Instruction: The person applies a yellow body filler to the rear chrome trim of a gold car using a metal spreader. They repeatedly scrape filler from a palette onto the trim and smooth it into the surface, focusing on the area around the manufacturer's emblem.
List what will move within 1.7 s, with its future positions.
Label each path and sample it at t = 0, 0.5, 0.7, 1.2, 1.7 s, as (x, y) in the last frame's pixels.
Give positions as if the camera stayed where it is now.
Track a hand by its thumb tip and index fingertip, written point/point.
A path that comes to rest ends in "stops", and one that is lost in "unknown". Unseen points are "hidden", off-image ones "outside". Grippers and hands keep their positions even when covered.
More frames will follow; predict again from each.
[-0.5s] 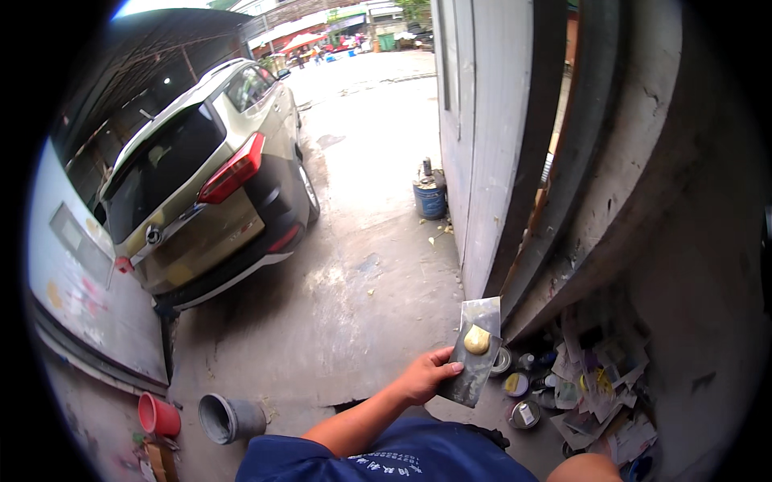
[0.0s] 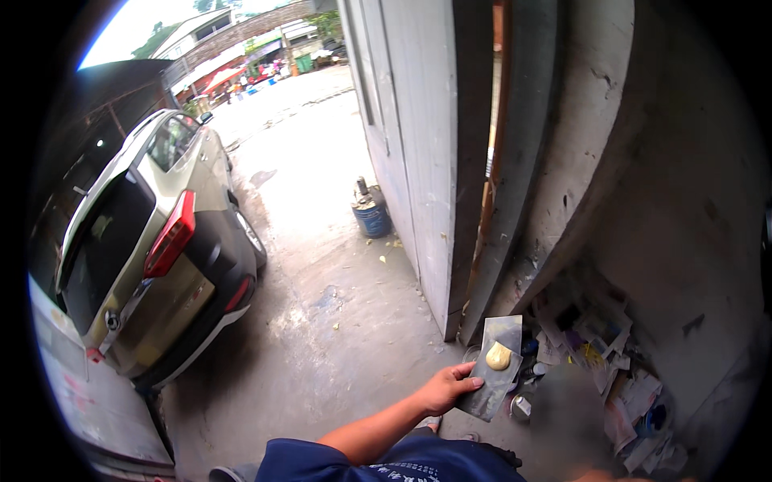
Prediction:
metal palette and spreader with yellow filler: (493, 369) (557, 385) (604, 413) (664, 447) (689, 470)
left hand: (481, 380)/(492, 368) (545, 392)/(552, 386) (596, 419)/(602, 410) (662, 446)/(663, 445) (692, 464)/(689, 467)

